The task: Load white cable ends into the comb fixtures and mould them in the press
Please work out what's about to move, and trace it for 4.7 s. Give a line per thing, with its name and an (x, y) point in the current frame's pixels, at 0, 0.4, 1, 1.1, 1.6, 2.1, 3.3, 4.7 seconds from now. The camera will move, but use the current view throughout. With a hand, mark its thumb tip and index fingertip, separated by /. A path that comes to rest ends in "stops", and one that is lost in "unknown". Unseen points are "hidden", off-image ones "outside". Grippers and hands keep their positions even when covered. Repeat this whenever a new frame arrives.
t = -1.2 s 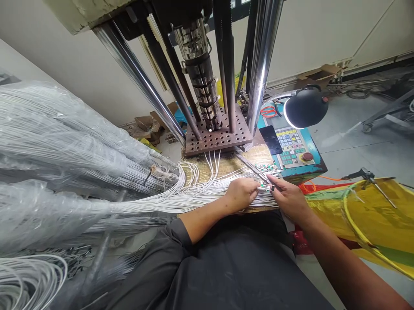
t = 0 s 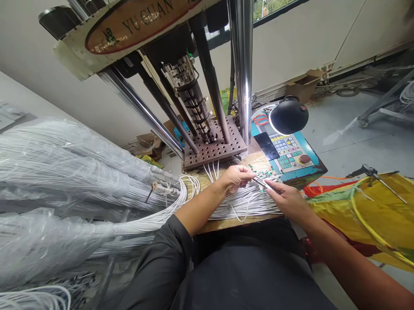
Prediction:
left hand: (260, 175)/(250, 176) (254, 183)/(249, 185) (255, 188)/(248, 193) (254, 188)/(249, 192) (254, 186)/(252, 190) (255, 186)/(249, 189) (246, 179)/(245, 179) (246, 179)/(246, 180)

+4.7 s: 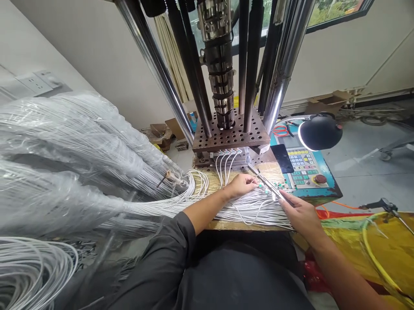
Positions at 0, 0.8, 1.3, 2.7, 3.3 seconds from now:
left hand: (258, 187)/(257, 187) (259, 186)/(259, 187) (258, 176)/(259, 176) (255, 182)/(251, 186) (257, 181)/(253, 184)

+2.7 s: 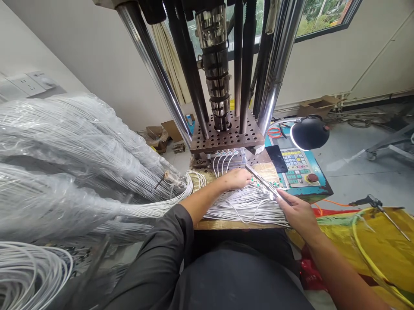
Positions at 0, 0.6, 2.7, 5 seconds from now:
left hand: (252, 182)/(248, 185) (253, 181)/(250, 184) (247, 168)/(249, 168) (227, 163)/(226, 165)

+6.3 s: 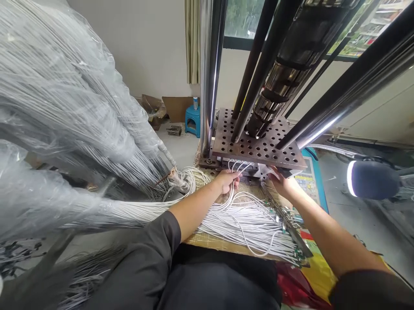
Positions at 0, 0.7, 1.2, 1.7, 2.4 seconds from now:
long metal comb fixture: (247, 167) (243, 164) (241, 162) (234, 177) (220, 186)
bunch of four white cables: (234, 175) (234, 175) (239, 186) (224, 210) (218, 204)
left hand: (240, 172)/(241, 175) (242, 175)/(242, 179) (248, 192)/(243, 195) (234, 218)/(234, 216) (226, 212)/(226, 217)

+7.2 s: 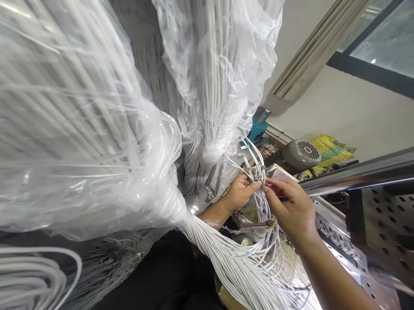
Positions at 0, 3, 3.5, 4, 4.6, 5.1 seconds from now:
bunch of four white cables: (255, 170) (240, 188) (247, 182) (262, 181) (259, 176) (259, 179)
single loose white cable: hidden hidden hidden (291, 307) (275, 243) (276, 243)
left hand: (263, 182)/(263, 174) (240, 181)/(243, 179) (243, 175)/(255, 180) (262, 186)/(267, 177) (271, 199)/(266, 184) (269, 197)/(262, 181)

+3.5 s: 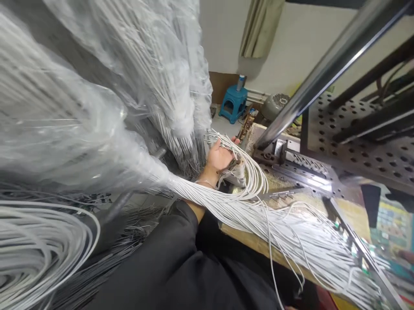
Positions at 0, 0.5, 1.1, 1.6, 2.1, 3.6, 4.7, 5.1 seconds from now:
bunch of four white cables: (223, 142) (230, 133) (227, 131) (228, 134) (227, 133) (222, 131) (219, 133) (217, 135)
single loose white cable: hidden (261, 208) (251, 177) (250, 176) (247, 175) hidden hidden hidden
left hand: (219, 138)/(229, 137) (228, 137)/(234, 130) (238, 145)/(236, 136) (237, 143)/(233, 135) (236, 143)/(232, 135) (233, 140)/(238, 137) (240, 147)/(239, 146) (239, 147)/(239, 144)

